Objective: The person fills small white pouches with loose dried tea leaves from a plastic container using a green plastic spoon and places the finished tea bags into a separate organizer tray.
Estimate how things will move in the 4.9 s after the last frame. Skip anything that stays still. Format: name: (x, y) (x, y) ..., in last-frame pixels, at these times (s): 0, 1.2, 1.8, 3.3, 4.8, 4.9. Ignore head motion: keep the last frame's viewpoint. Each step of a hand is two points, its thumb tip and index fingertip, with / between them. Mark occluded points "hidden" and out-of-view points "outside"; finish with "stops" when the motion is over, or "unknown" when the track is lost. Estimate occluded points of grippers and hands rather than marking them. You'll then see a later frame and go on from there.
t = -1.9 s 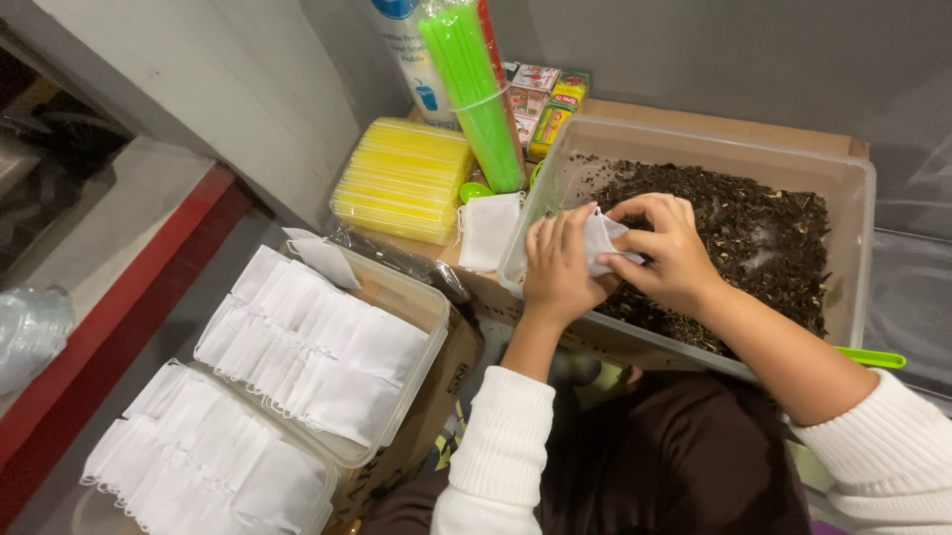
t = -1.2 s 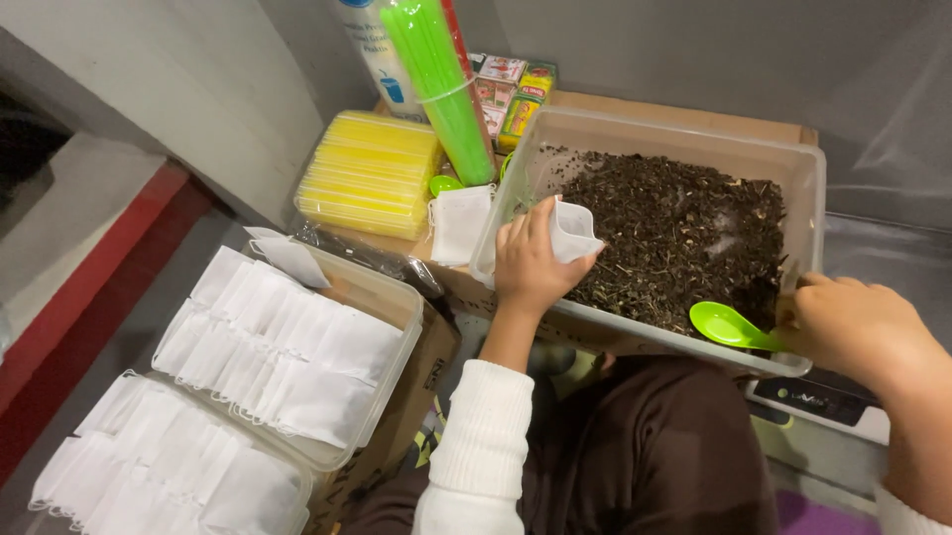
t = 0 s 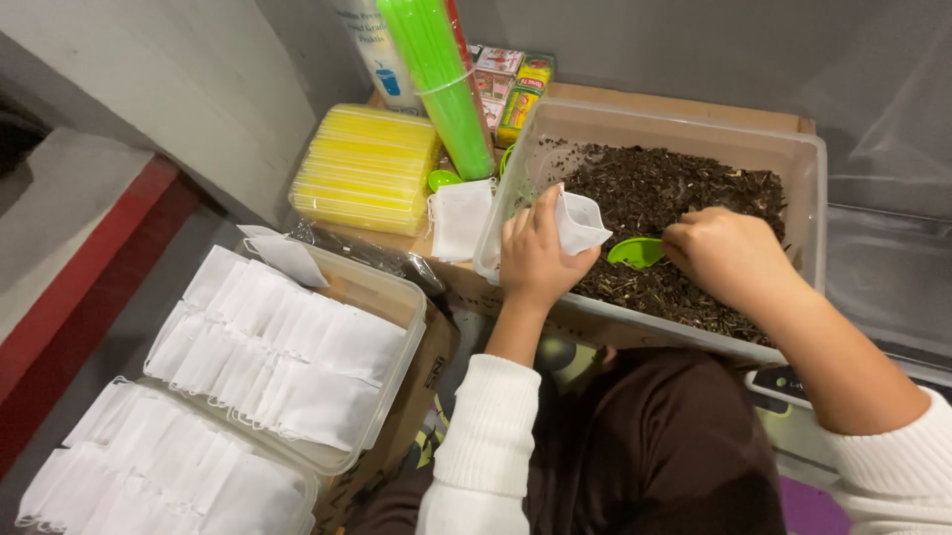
green plastic spoon: (654, 251) (668, 246) (678, 205) (671, 191) (676, 225) (677, 225)
left hand: (595, 246)/(558, 189) (594, 256)/(568, 193) (591, 268)/(582, 201) (588, 252)/(571, 194) stops
right hand: (665, 248)/(682, 254) (690, 209)/(680, 227) (718, 163)/(702, 184) (701, 191)/(694, 189) (710, 191)/(693, 205) (715, 190)/(698, 204)

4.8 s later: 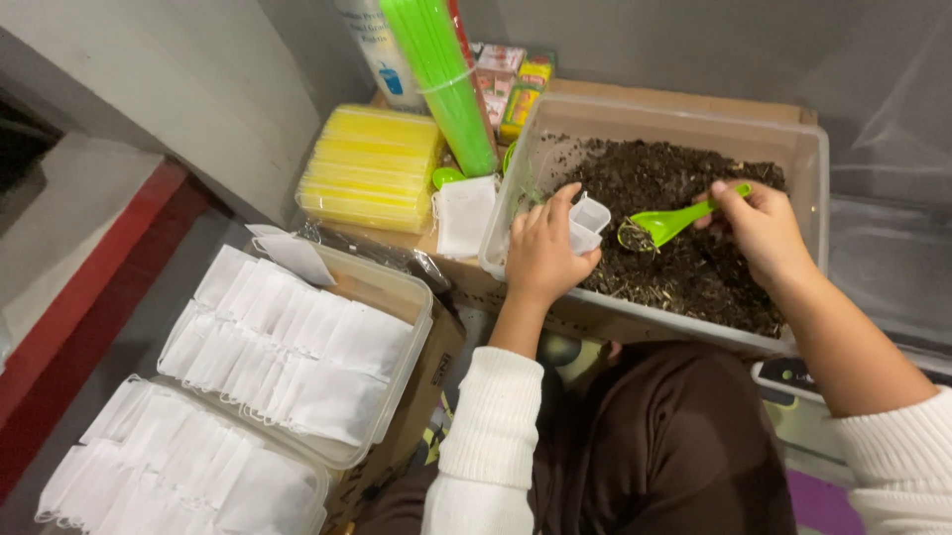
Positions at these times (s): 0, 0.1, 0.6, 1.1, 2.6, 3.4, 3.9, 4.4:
green plastic spoon: (681, 218) (683, 218) (676, 197) (610, 206) (667, 199) (666, 210) (653, 221) (667, 205)
right hand: (715, 184)/(699, 199) (720, 183)/(704, 198) (719, 159)/(700, 176) (623, 201)/(620, 194) (700, 170)/(689, 185) (693, 176)/(681, 191) (665, 198)/(662, 207) (696, 171)/(685, 186)

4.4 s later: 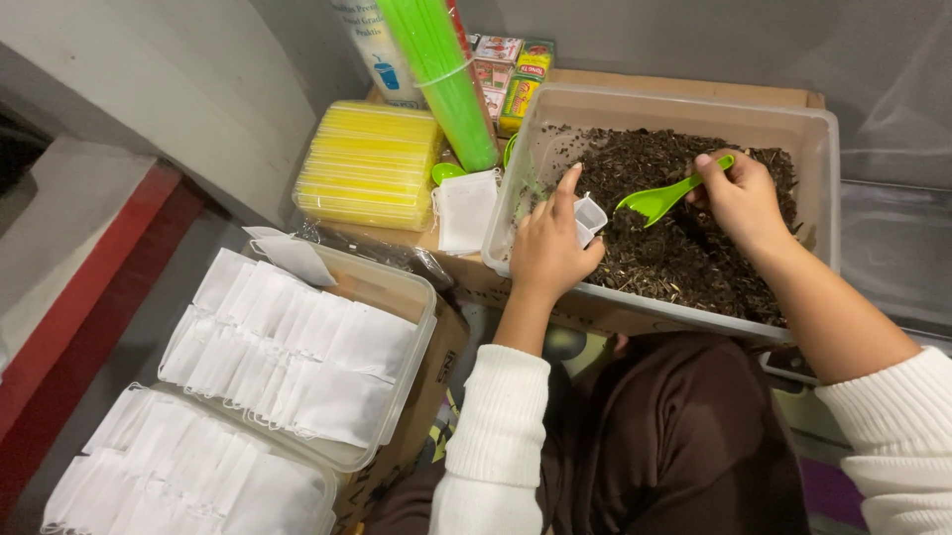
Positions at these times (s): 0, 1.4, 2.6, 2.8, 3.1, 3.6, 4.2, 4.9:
green plastic spoon: (672, 193) (625, 195) (689, 187) (710, 226) (732, 265) (757, 249) (765, 242) (765, 242)
small white drawstring pouch: (588, 220) (575, 220) (563, 209) (556, 208) (554, 209) (554, 211) (567, 215) (589, 173)
left hand: (595, 242)/(576, 165) (590, 229)/(568, 197) (541, 203)/(530, 202) (567, 211)/(519, 203) (562, 212)/(518, 204) (536, 224)/(517, 213) (562, 212)/(528, 171) (568, 223)/(541, 200)
right hand: (701, 157)/(691, 173) (632, 210)/(628, 202) (695, 197)/(687, 187) (721, 253)/(720, 242) (752, 303)/(755, 300) (801, 297)/(788, 276) (636, 227)/(634, 189) (592, 188)/(597, 145)

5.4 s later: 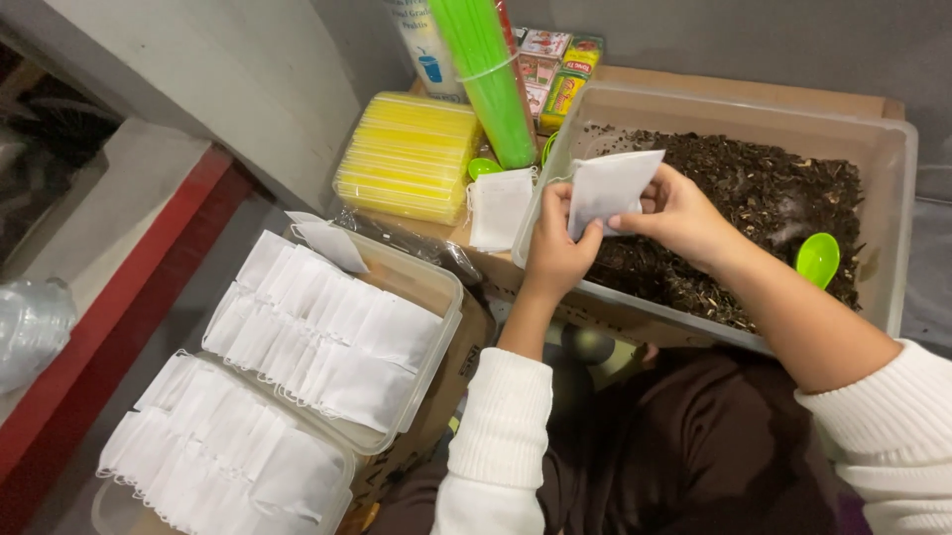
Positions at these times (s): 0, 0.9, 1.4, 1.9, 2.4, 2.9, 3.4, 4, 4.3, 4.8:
small white drawstring pouch: (611, 192) (625, 204) (634, 193) (507, 232) (359, 237) (336, 248) stops
left hand: (600, 224)/(578, 194) (587, 203)/(587, 206) (571, 223)/(568, 205) (423, 349)/(408, 331) (389, 350)/(361, 335) (389, 350)/(360, 333) (386, 355)/(362, 335) (393, 349)/(361, 334) (397, 346)/(363, 332) (406, 344)/(390, 327)
right hand: (607, 222)/(616, 170) (608, 215)/(617, 197) (627, 202)/(644, 194) (508, 247)/(525, 244) (375, 253)/(370, 235) (347, 267)/(339, 234) (352, 253)/(341, 235) (359, 274)/(365, 268) (356, 266)/(367, 268) (505, 234)/(510, 237)

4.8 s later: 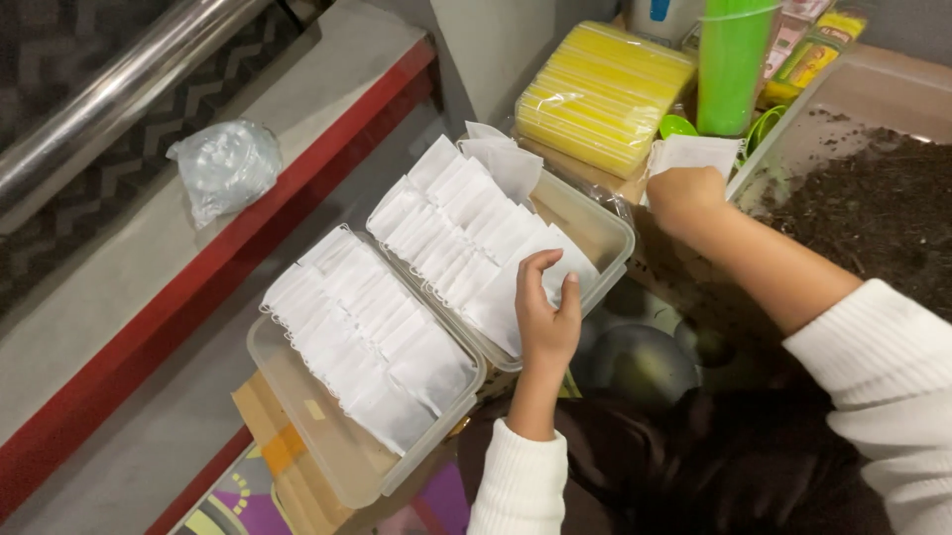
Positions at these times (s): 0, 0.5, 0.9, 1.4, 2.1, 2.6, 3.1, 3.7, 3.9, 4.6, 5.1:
green plastic spoon: outside outside outside outside outside outside outside outside outside outside (944, 230)
small white drawstring pouch: (693, 160) (688, 159) (813, 188) (858, 195) (890, 217) (895, 203) (885, 200) (879, 205) (875, 204) (883, 206) (881, 213)
left hand: (570, 275)/(558, 254) (638, 227)/(643, 219) (796, 181)/(784, 179) (856, 204)/(851, 191) (838, 206)/(868, 156) (878, 252)/(909, 143) (870, 232)/(873, 152) (893, 231)/(860, 152) (883, 231)/(856, 152) (895, 234)/(867, 154) (893, 248)/(872, 157)
right hand: (668, 201)/(671, 206) (676, 197)/(688, 186) (846, 207)/(847, 189) (884, 207)/(895, 206) (881, 196)/(913, 212) (867, 205)/(891, 205) (921, 198)/(866, 211) outside outside outside outside

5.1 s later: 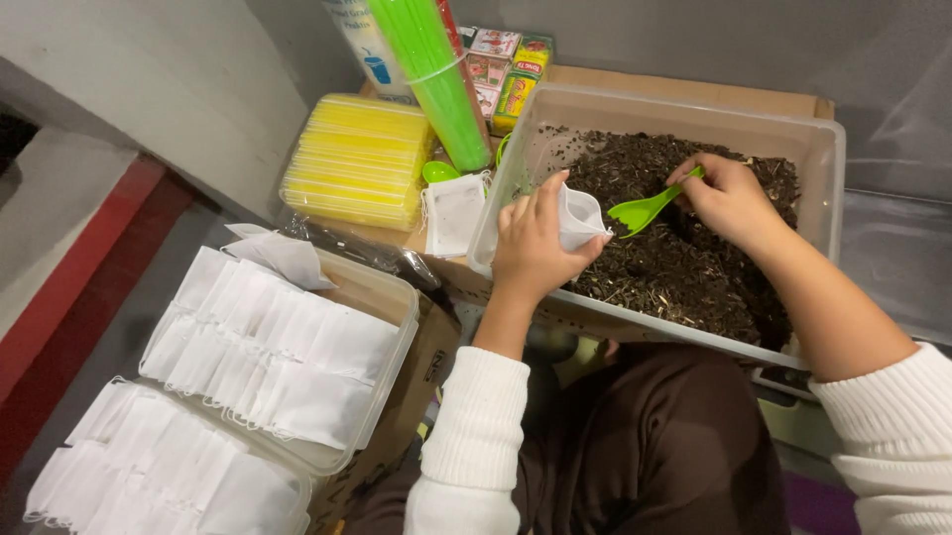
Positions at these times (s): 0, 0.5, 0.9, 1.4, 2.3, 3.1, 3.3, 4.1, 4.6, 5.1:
green plastic spoon: (656, 204) (658, 187) (644, 175) (639, 181) (607, 187) (648, 136) (633, 151) (633, 173) (636, 172) (621, 181)
small white drawstring pouch: (580, 220) (583, 218) (583, 220) (578, 224) (566, 219) (552, 209) (545, 208) (545, 207) (549, 208) (567, 227)
left hand: (605, 242)/(564, 173) (598, 239)/(569, 177) (601, 239)/(570, 176) (595, 241)/(566, 173) (588, 230)/(546, 165) (571, 218)/(534, 178) (564, 218)/(522, 173) (565, 219)/(522, 169) (566, 225)/(531, 168) (576, 239)/(553, 171)
right hand: (684, 180)/(673, 184) (706, 158)/(689, 161) (691, 135)/(672, 146) (681, 146)/(666, 158) (636, 194)/(623, 192) (694, 138)/(681, 132) (660, 150)/(653, 143) (667, 146)/(653, 153) (674, 141)/(658, 149) (662, 149)/(648, 156)

